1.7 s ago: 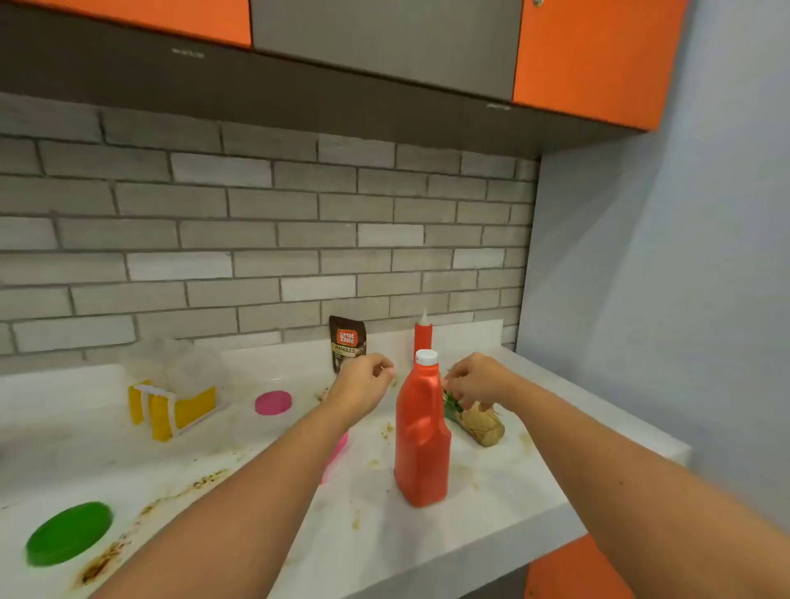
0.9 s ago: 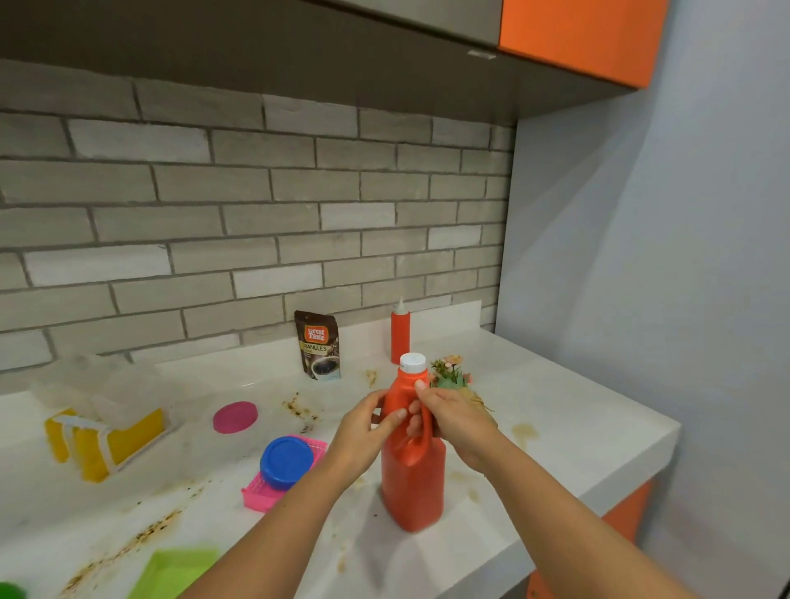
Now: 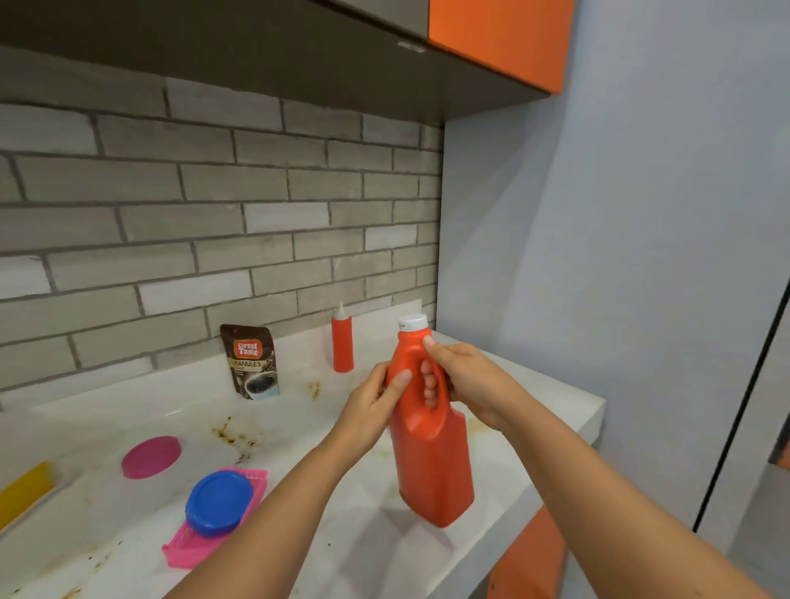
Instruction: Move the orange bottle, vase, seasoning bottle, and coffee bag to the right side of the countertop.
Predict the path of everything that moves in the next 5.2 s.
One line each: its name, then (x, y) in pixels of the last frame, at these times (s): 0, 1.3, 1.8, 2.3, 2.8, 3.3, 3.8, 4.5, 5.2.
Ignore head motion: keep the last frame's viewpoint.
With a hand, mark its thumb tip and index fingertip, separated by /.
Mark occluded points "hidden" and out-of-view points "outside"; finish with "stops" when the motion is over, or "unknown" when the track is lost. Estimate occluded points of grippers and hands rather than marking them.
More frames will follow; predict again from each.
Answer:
large orange bottle with handle: (428, 432) (482, 332) (457, 311) (437, 303) (427, 303) stops
woven vase with flowers: (338, 425) (338, 425) (338, 425) (338, 425) (338, 425) (338, 425) (338, 425) (338, 425) (382, 420)
left hand: (408, 370)/(414, 369) (472, 301)/(465, 303) (456, 304)/(440, 297) (441, 299)/(425, 297) (426, 294)/(416, 294) (426, 296)/(416, 294) (423, 286)/(418, 286) (402, 351)/(405, 348) (416, 410)/(387, 422)
right hand: (422, 334)/(423, 371) (477, 293)/(472, 303) (455, 278)/(452, 284) (443, 287)/(438, 285) (431, 284)/(427, 281) (428, 278)/(424, 271) (427, 259)/(424, 252) (428, 358)/(430, 359) (429, 403)/(432, 409)

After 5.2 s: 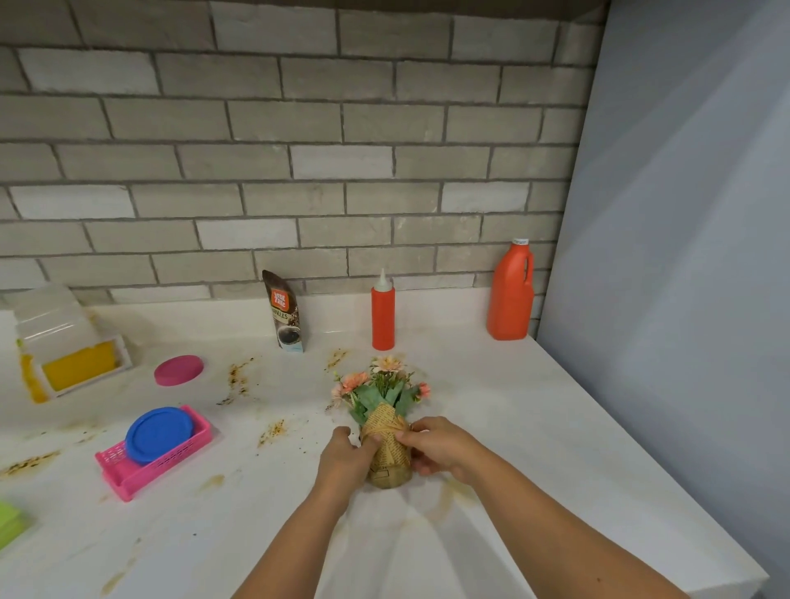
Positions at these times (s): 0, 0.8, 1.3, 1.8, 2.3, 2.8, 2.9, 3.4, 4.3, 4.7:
woven vase with flowers: (385, 420) (413, 374) (453, 329) (467, 306) (470, 300) stops
red squeeze bottle with white nozzle: (383, 316) (383, 316) (383, 316) (383, 316) (383, 316) (383, 316) (383, 316) (383, 316) (388, 313) (429, 291)
left hand: (378, 432)/(349, 429) (408, 393)/(389, 386) (456, 351)/(444, 338) (476, 336)/(478, 320) (477, 327)/(475, 313) (457, 329)/(457, 318) (446, 329)/(444, 321) (373, 314)/(381, 318) (363, 284)/(378, 284) (398, 253)/(423, 258)
right hand: (392, 431)/(399, 439) (423, 389)/(427, 375) (473, 346)/(471, 329) (480, 329)/(480, 308) (461, 333)/(469, 305) (472, 346)/(478, 329) (470, 348)/(475, 340) (404, 321)/(408, 315) (381, 298)/(389, 288) (421, 270)/(430, 261)

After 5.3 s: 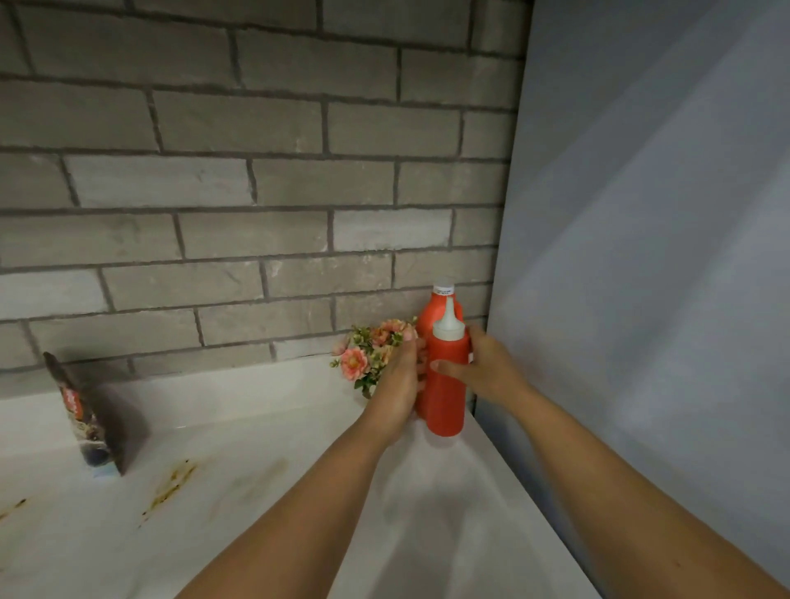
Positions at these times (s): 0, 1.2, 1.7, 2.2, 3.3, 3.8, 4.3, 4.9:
red squeeze bottle with white nozzle: (447, 378) (461, 396) (456, 385) stops
brown coffee bag: (81, 417) (81, 417) (81, 417) (81, 417) (87, 423) (149, 399) (286, 393) (449, 412)
left hand: (413, 332)/(443, 341) (423, 350)/(444, 362) (310, 342)/(341, 356) (43, 384)/(89, 396) outside/(14, 408) (52, 386)/(65, 376) (215, 379)/(210, 388) (408, 401)/(408, 400)
right hand: (430, 365)/(449, 329) (452, 385)/(467, 358) (381, 337)/(382, 319) (171, 382)/(178, 378) (75, 376)/(87, 383) (131, 340)/(137, 353) (298, 323)/(289, 330) (489, 346)/(481, 355)

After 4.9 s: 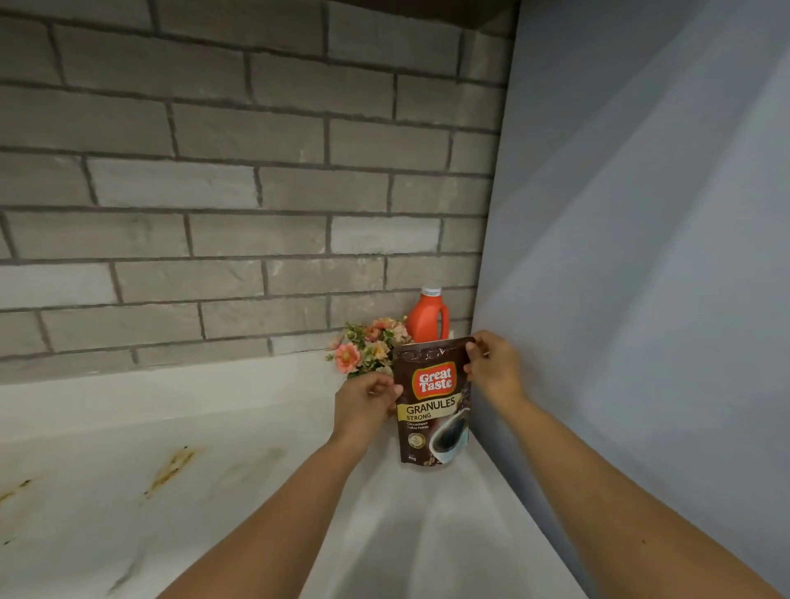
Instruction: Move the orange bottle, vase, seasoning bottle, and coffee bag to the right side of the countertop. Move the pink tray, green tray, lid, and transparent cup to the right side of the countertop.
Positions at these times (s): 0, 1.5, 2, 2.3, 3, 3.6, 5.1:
brown coffee bag: (433, 403) (456, 409) stops
pink tray with blue lid: outside outside outside outside outside outside (354, 474)
left hand: (396, 389)/(396, 388) (347, 386)/(357, 388) (53, 480)/(79, 476) outside outside outside (292, 495)/(301, 484)
right hand: (470, 341)/(462, 348) (407, 334)/(404, 325) (161, 400)/(161, 396) outside outside outside (404, 469)/(398, 479)

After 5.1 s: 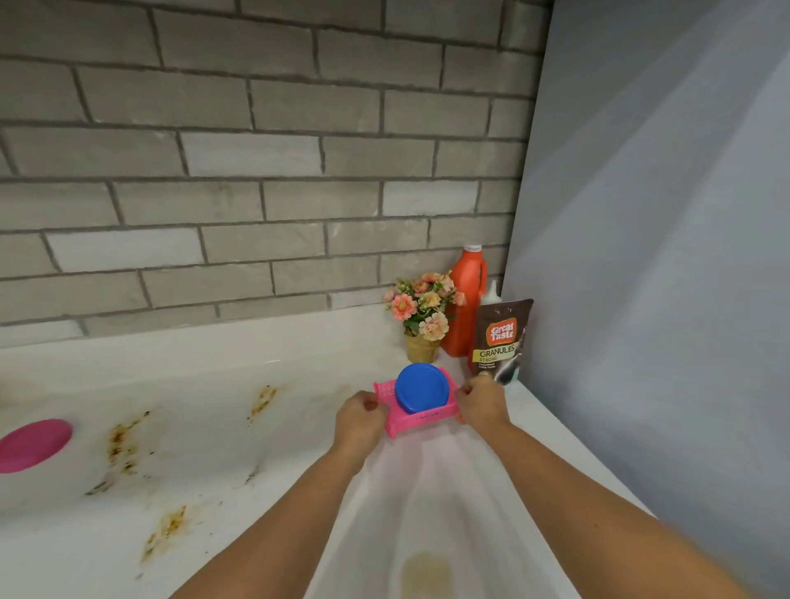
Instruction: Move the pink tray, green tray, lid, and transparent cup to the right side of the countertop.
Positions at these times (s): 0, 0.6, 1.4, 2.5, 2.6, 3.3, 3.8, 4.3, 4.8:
pink tray with blue lid: (418, 400) (430, 387) (425, 383) stops
lime green tray: outside outside outside outside outside outside outside (214, 512) (408, 466)
left hand: (380, 410)/(383, 403) (402, 384)/(411, 384) (393, 384)/(386, 379) outside outside outside outside (68, 546)/(89, 508) (343, 479)/(343, 466)
right hand: (465, 391)/(459, 400) (467, 389)/(464, 396) (452, 386)/(458, 373) outside outside outside outside (249, 530)/(211, 562) (472, 486)/(456, 496)

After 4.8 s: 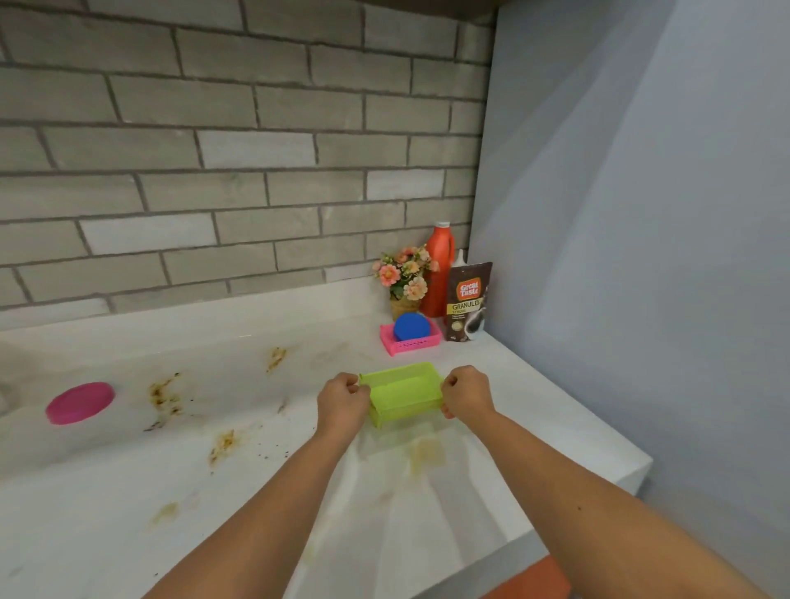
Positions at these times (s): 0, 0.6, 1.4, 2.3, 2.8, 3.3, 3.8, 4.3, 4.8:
lime green tray: (404, 394) (437, 369) (434, 366) (440, 353) (440, 353) (440, 353) hidden hidden hidden
left hand: (362, 387)/(360, 382) (407, 359)/(415, 359) (417, 358)/(427, 355) (366, 353)/(367, 348) (214, 404)/(218, 397) outside outside outside outside
right hand: (454, 389)/(444, 395) (478, 361)/(469, 356) (472, 350)/(470, 348) (420, 337)/(414, 338) (288, 376)/(282, 379) (66, 470)/(54, 477) outside outside outside

